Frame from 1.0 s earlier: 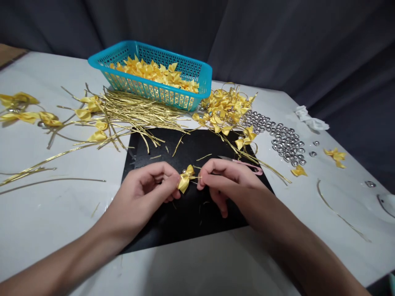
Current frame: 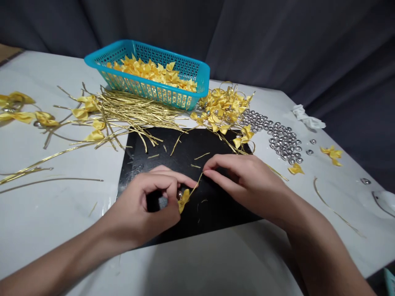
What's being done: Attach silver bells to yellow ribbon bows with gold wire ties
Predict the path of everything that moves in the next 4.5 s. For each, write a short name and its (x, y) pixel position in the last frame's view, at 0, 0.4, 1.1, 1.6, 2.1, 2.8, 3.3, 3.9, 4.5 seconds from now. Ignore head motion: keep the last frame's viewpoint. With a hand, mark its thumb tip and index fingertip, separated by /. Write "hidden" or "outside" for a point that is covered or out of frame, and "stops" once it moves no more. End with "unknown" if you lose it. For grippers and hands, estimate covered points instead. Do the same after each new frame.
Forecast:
yellow ribbon bow with bell and gold tie: (183, 200) (182, 222) (182, 217) (183, 213) (181, 208) (181, 213) (181, 213) (181, 210) (181, 210)
pink thread snips: hidden hidden (237, 163) (251, 131) (214, 174) (209, 191) (210, 191) (205, 198) (204, 199)
left hand: (177, 205)/(167, 217) (196, 207)/(191, 192) (192, 192)/(202, 171) (193, 196)/(199, 161) (190, 194)/(191, 154) (195, 201)/(195, 157) stops
right hand: (207, 171)/(205, 177) (207, 168)/(203, 175) (243, 165)/(243, 161) (258, 133)/(256, 143) (218, 174)/(238, 197) (206, 189)/(229, 210) (208, 190)/(229, 207) (200, 198)/(222, 214) (200, 197)/(224, 213)

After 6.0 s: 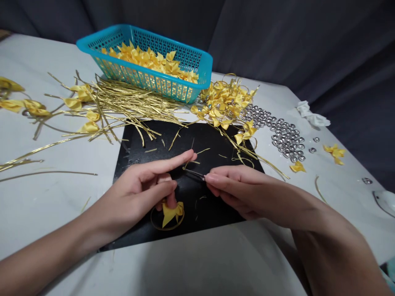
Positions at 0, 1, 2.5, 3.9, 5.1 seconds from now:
yellow ribbon bow with bell and gold tie: (172, 214) (168, 217) (168, 221) (166, 220) (170, 192)
left hand: (181, 176)/(191, 152) (181, 180)/(192, 154) (182, 185)/(194, 156) (179, 182)/(191, 154) (172, 164)/(181, 150)

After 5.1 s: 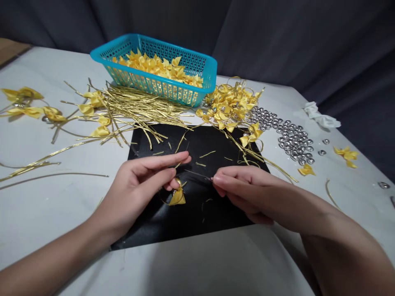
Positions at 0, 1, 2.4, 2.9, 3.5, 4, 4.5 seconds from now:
yellow ribbon bow with bell and gold tie: (177, 195) (177, 192) (179, 193) (179, 193) (177, 193) (177, 191) (195, 181)
pink thread snips: (206, 178) (198, 181) (190, 187) (190, 185) (219, 159) (213, 150) (213, 150)
left hand: (179, 167)/(187, 154) (179, 179)/(192, 155) (181, 183)/(196, 156) (180, 182)/(195, 154) (176, 156)/(174, 143) (168, 160)/(163, 143) (190, 177)/(184, 175)
right hand: (208, 173)/(227, 196) (201, 175)/(214, 199) (193, 181)/(208, 207) (193, 180)/(206, 203) (213, 160)/(227, 173) (197, 178)/(192, 169) (198, 172)/(194, 178)

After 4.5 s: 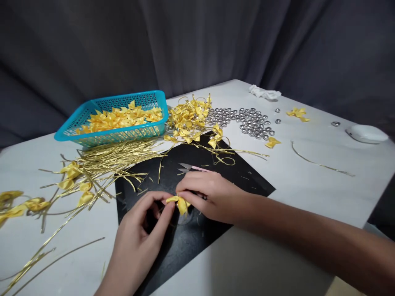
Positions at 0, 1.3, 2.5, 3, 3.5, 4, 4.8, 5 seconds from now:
yellow ribbon bow with bell and gold tie: (180, 203) (172, 207) (174, 200) (166, 200) (165, 199) (160, 198) (161, 201) (161, 201)
pink thread snips: (196, 169) (196, 169) (194, 167) (194, 174) (186, 168) (180, 196) stops
left hand: (173, 202)/(171, 202) (173, 200)/(170, 198) (167, 203)/(169, 207) (164, 204)/(154, 222) (165, 202)/(144, 211) (156, 193)/(148, 198) stops
right hand: (178, 194)/(178, 201) (179, 195)/(180, 203) (195, 169)/(198, 169) (192, 178)/(197, 174) (184, 174)/(192, 179) (186, 203)/(200, 204) (185, 205)/(198, 206) (185, 204)/(197, 206)

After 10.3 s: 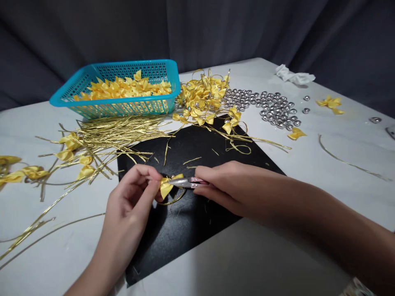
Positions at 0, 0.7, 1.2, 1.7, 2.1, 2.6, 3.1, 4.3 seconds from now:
right hand: (196, 190)/(208, 195) (191, 194)/(208, 200) (191, 194)/(210, 199) (192, 193)/(210, 199) (192, 194)/(210, 200) stops

